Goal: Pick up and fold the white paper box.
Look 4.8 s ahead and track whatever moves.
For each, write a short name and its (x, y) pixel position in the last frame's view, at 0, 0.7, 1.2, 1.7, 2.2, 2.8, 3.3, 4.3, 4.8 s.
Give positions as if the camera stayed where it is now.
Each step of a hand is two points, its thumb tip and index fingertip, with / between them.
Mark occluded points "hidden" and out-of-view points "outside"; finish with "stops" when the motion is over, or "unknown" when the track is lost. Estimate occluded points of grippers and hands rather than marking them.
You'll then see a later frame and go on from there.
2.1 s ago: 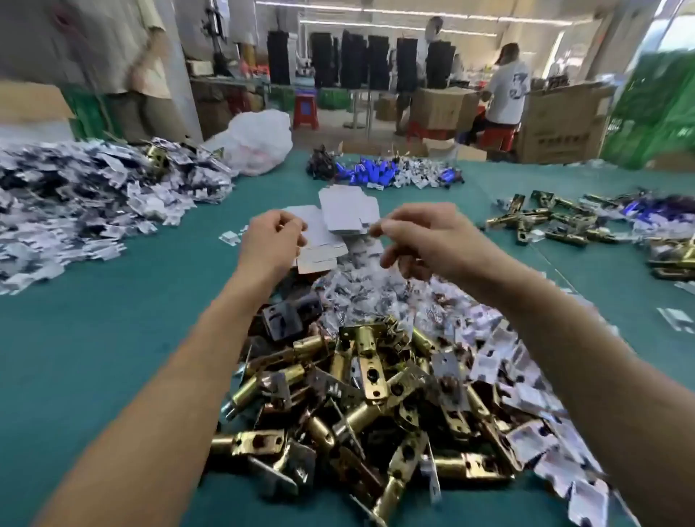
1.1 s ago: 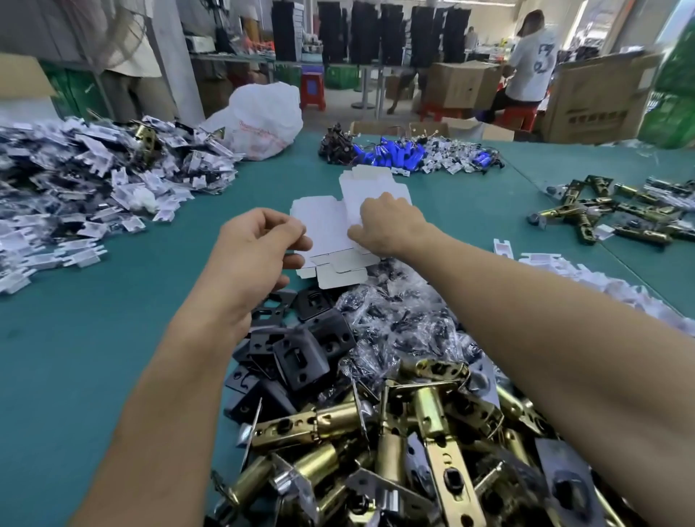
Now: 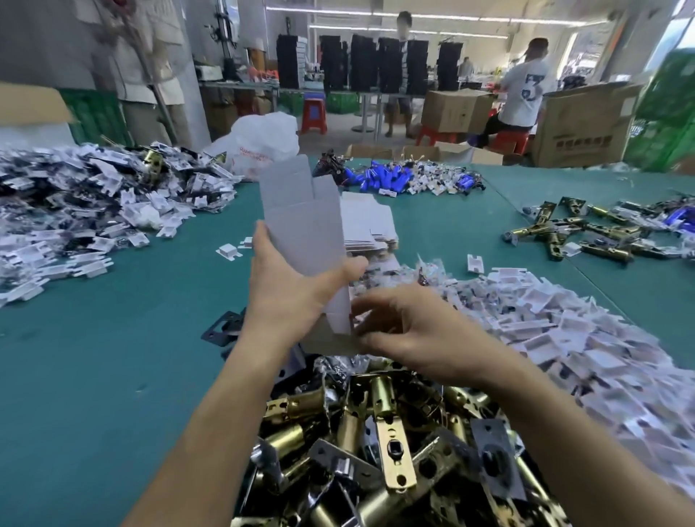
white paper box: (309, 244) (360, 280) (379, 266) (376, 271) (360, 289) (375, 303) (379, 307) stops
left hand: (369, 263)/(278, 211) (363, 320)/(399, 250) (392, 309)/(384, 227) (396, 304)/(387, 258) (381, 304)/(374, 262) (376, 274)/(370, 243) (400, 286)/(368, 249) (403, 283)/(357, 221) (364, 243)/(376, 238)
right hand: (364, 339)/(342, 328) (364, 291)/(376, 214) (389, 281)/(406, 264) (380, 271)/(384, 262) (387, 274)/(393, 233) (408, 279)/(405, 253) (430, 228)/(428, 193) (403, 255)/(405, 236) (409, 261)/(400, 249)

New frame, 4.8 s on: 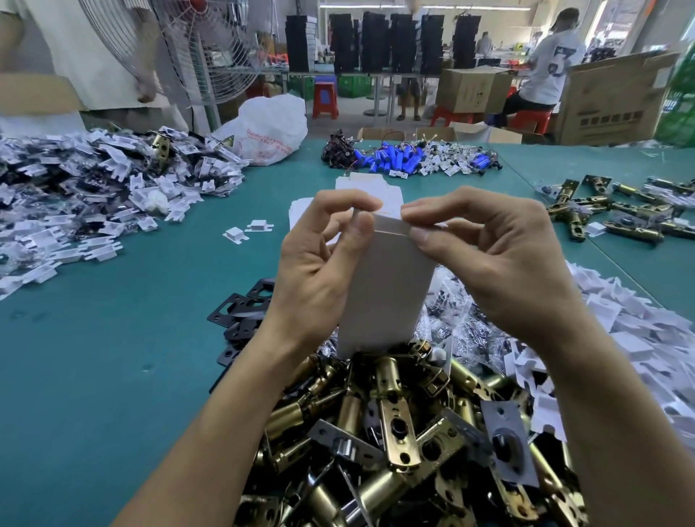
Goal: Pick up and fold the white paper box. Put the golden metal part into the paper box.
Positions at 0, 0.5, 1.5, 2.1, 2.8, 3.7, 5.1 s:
white paper box: (386, 285) (378, 288) (312, 245) (308, 249) (332, 254) (378, 302) (333, 232)
golden metal door latch: (395, 412) (395, 412) (395, 412) (395, 420) (408, 280) (456, 199) (319, 233)
left hand: (365, 216)/(378, 210) (393, 253)/(368, 216) (321, 185)/(344, 217) (361, 235)/(298, 212) (379, 281)/(326, 226) (392, 317)/(417, 311) (387, 317)/(387, 231)
right hand: (414, 234)/(403, 221) (401, 251)/(389, 209) (355, 332)/(358, 302) (390, 501)/(340, 388) (423, 232)/(414, 262) (513, 150)/(516, 100) (534, 307)/(539, 309)

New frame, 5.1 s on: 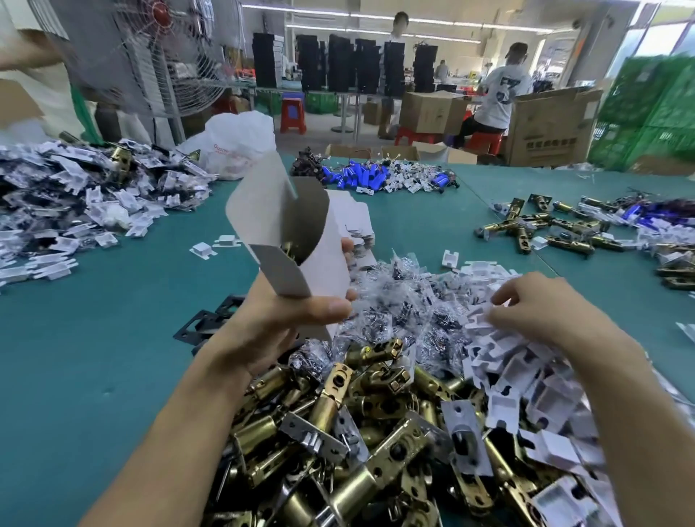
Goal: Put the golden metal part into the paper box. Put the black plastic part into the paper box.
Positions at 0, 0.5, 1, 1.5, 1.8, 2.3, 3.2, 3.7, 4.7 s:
white paper box: (304, 250) (323, 268) (341, 276) (340, 288) (333, 284) (220, 251) (243, 254) (296, 293) (298, 303)
small white plastic insert: hidden (492, 296) (360, 231) hidden hidden hidden hidden hidden hidden
black plastic plate: hidden hidden hidden hidden hidden hidden (321, 275) (360, 236) (303, 260)
left hand: (355, 328)/(355, 248) (366, 325)/(350, 247) (373, 337)/(363, 260) (378, 332)/(363, 266) (380, 320)/(356, 258) (275, 244)/(228, 220) (294, 268)/(250, 232) (331, 329)/(326, 268) (302, 345)/(337, 290)
right hand: (487, 314)/(492, 316) (477, 303)/(492, 291) (360, 205)/(350, 199) (345, 241)/(357, 215) (344, 239)/(356, 228) (285, 324)/(284, 311) (322, 279)/(320, 262) (372, 248)/(369, 231) (293, 258)/(272, 262)

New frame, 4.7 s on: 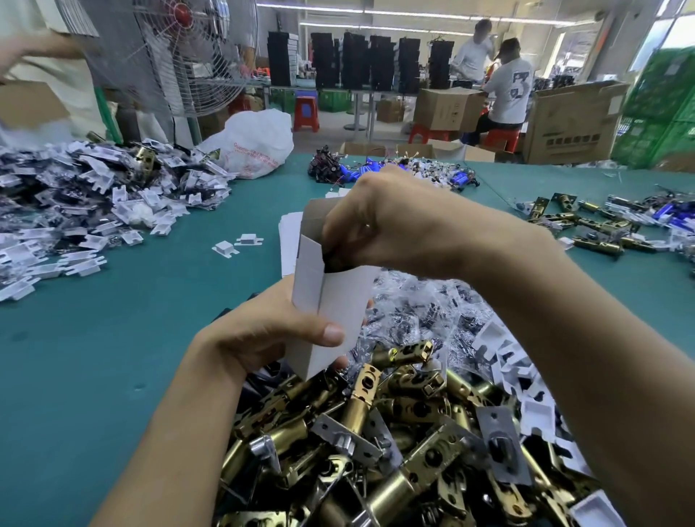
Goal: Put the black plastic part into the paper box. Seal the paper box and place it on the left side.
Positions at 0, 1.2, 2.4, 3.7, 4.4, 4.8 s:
white paper box: (329, 304) (304, 253) (343, 276) (360, 310) (360, 310) (356, 315)
left hand: (336, 347)/(366, 291) (317, 270)/(325, 244) (351, 293)/(364, 268) (352, 278)/(345, 268) (352, 256)/(339, 241) (340, 260)/(341, 263)
right hand: (327, 259)/(306, 263) (365, 289)/(366, 290) (335, 247)/(329, 226) (379, 225)/(370, 224) (367, 266)/(362, 254) (366, 273)/(352, 253)

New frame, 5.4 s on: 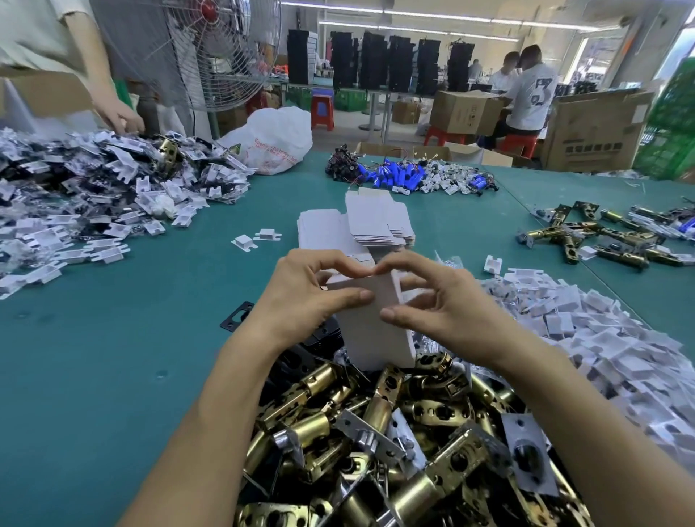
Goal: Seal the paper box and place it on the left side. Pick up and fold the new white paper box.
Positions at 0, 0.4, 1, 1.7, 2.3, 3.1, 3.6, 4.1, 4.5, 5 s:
white paper box: (372, 321) (376, 315) (358, 255) (300, 230) (219, 268) (216, 273) stops
white paper box: (326, 234) (326, 234) (326, 234) (326, 234) (326, 234) (345, 228) (344, 229) (346, 230) (351, 233) (427, 272)
left hand: (371, 296)/(373, 274) (393, 286)/(379, 270) (315, 214)/(320, 217) (279, 224)/(262, 241) (219, 268)/(195, 268) (353, 267)/(334, 262) (331, 267)/(330, 267) (359, 271)/(338, 258) (322, 256)/(330, 259) (410, 301)/(372, 298)
right hand: (380, 312)/(371, 274) (385, 291)/(360, 259) (396, 214)/(363, 242) (406, 254)/(403, 255) (411, 287)/(404, 288) (431, 288)/(422, 289) (430, 290)/(422, 291) (431, 296)/(424, 298) (428, 291)/(422, 295) (411, 286)/(398, 281)

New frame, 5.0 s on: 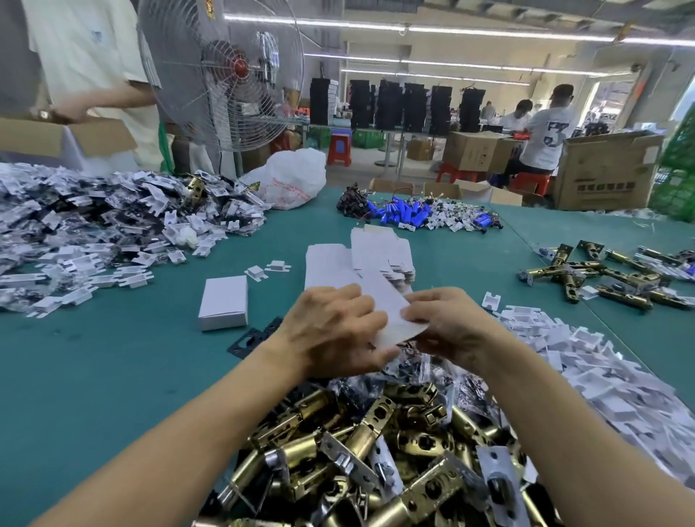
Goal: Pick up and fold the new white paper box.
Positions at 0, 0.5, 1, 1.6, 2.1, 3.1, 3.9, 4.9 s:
white paper box: (382, 310) (354, 272) (382, 286) (381, 310) (370, 318) (381, 337) (387, 343) (383, 351)
left hand: (396, 333)/(364, 329) (405, 286)/(356, 254) (420, 367)/(372, 241) (409, 368)/(396, 270) (402, 315)/(411, 287) (397, 285)/(381, 276) (409, 301)/(365, 266) (439, 346)/(392, 259)
right hand: (402, 320)/(391, 314) (376, 332)/(371, 312) (401, 308)/(400, 255) (397, 337)/(386, 315) (390, 316)/(399, 247) (409, 304)/(399, 273) (426, 287)/(418, 277) (417, 285)/(420, 283)

